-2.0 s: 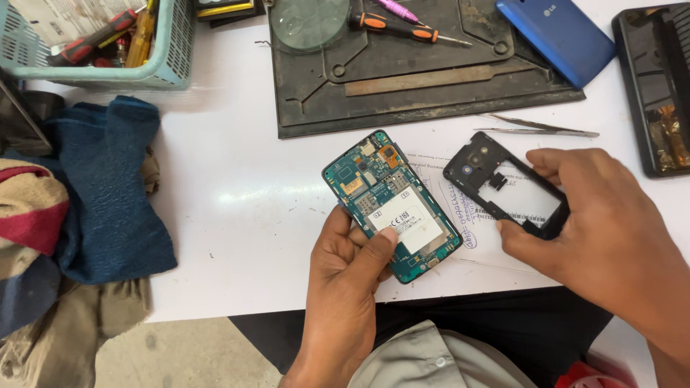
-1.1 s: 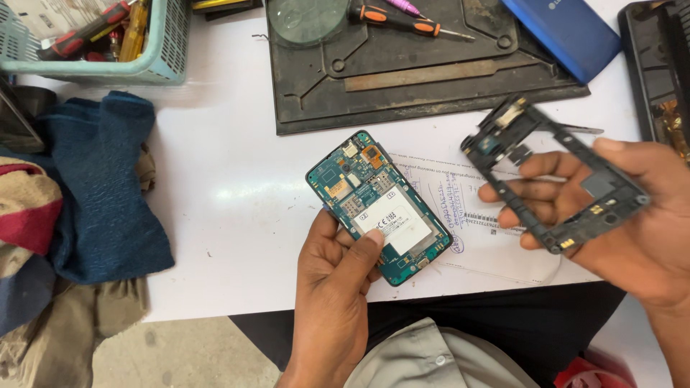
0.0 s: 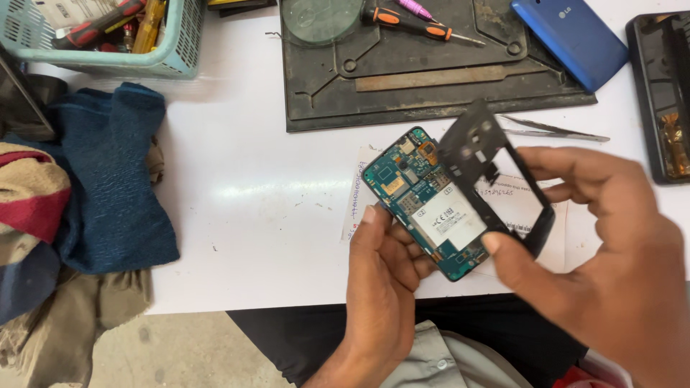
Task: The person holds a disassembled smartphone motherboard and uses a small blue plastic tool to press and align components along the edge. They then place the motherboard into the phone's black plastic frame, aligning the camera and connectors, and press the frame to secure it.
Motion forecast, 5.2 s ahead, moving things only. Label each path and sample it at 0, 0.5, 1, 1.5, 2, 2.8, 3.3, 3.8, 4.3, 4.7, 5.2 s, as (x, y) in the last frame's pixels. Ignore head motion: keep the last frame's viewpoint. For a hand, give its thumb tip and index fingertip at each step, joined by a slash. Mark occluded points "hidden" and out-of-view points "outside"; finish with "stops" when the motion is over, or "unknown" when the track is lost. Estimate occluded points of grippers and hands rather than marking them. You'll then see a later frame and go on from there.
smartphone body with green motherboard: (433, 204) (449, 201) (450, 202) (450, 203) (451, 204) (450, 206) (450, 207) (446, 208) stops
black plastic phone frame: (497, 180) (447, 196) (448, 199) (447, 200) (449, 201) (448, 204) (447, 204) (444, 207) (439, 208) (473, 194) (506, 183)
left hand: (368, 209)/(433, 199) (370, 218)/(440, 194) (370, 218)/(441, 194) (374, 215)/(439, 195) (372, 216)/(438, 194) (374, 219)/(438, 198) (376, 220)/(437, 201) (376, 221)/(431, 195) (378, 223)/(429, 225) (375, 218)/(441, 204) (376, 219)/(444, 205)
right hand: (491, 240)/(545, 158) (444, 250)/(489, 172) (444, 254)/(491, 177) (444, 256)/(491, 176) (446, 255)/(498, 173) (446, 260)/(494, 178) (445, 257)/(496, 176) (443, 262)/(490, 181) (439, 263)/(479, 186) (472, 243)/(526, 169) (493, 230)/(558, 162)

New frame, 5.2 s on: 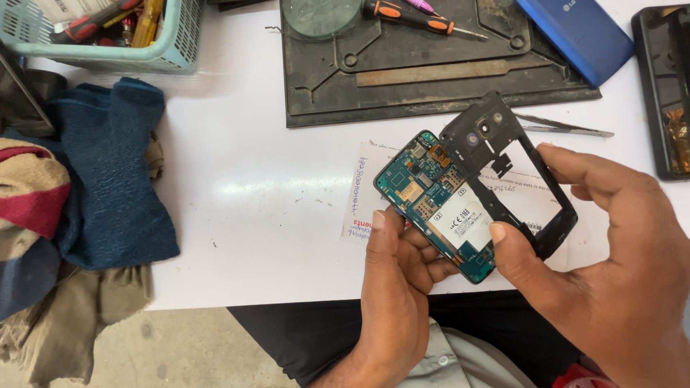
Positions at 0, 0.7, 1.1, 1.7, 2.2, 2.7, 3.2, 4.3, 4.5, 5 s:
smartphone body with green motherboard: (445, 207) (446, 208) (451, 213) (456, 235) (450, 236) (447, 222) (451, 218) (453, 219) (453, 219) (478, 241)
black plastic phone frame: (508, 179) (480, 193) (586, 159) (573, 172) (573, 175) (514, 185) (455, 214) (449, 217) (451, 217) (477, 238)
left hand: (377, 215)/(445, 201) (376, 215)/(441, 199) (384, 218)/(446, 206) (435, 247)/(447, 217) (430, 247)/(440, 218) (427, 238)/(440, 207) (420, 244)/(432, 202) (439, 241)/(444, 209) (436, 241)/(444, 209) (456, 252)/(470, 225)
right hand: (495, 226)/(561, 158) (476, 246)/(529, 177) (640, 167)/(567, 161) (648, 171)/(545, 183) (653, 163)/(547, 187) (538, 238)/(550, 195) (448, 262)/(504, 208) (449, 271)/(494, 207) (467, 265)/(498, 192) (499, 164)/(466, 184)

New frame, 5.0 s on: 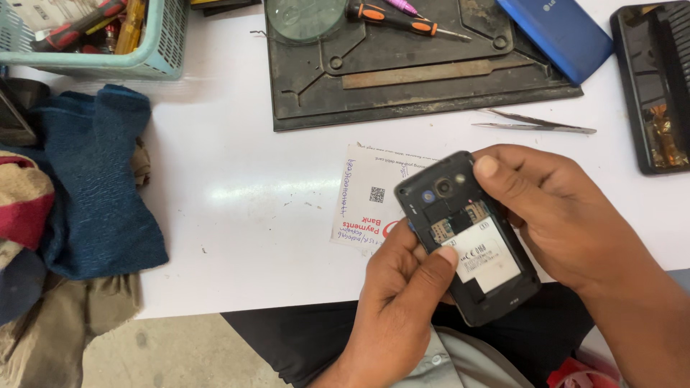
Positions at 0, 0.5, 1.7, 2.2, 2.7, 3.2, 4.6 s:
smartphone body with green motherboard: (468, 239) (455, 224) (427, 184) (420, 169) (421, 140) (424, 134) (448, 171)
black plastic phone frame: (467, 237) (454, 222) (426, 181) (419, 166) (420, 136) (423, 131) (445, 171)
left hand: (446, 251)/(460, 224) (430, 218)/(443, 200) (394, 123)/(410, 130) (375, 107)/(397, 118) (392, 113)/(405, 138) (427, 180)/(424, 177) (395, 167)/(374, 124)
right hand: (486, 163)/(456, 183) (461, 140)/(446, 165) (454, 132)/(439, 156) (457, 137)/(437, 166) (462, 132)/(444, 166) (471, 152)/(449, 183) (499, 176)/(472, 193)

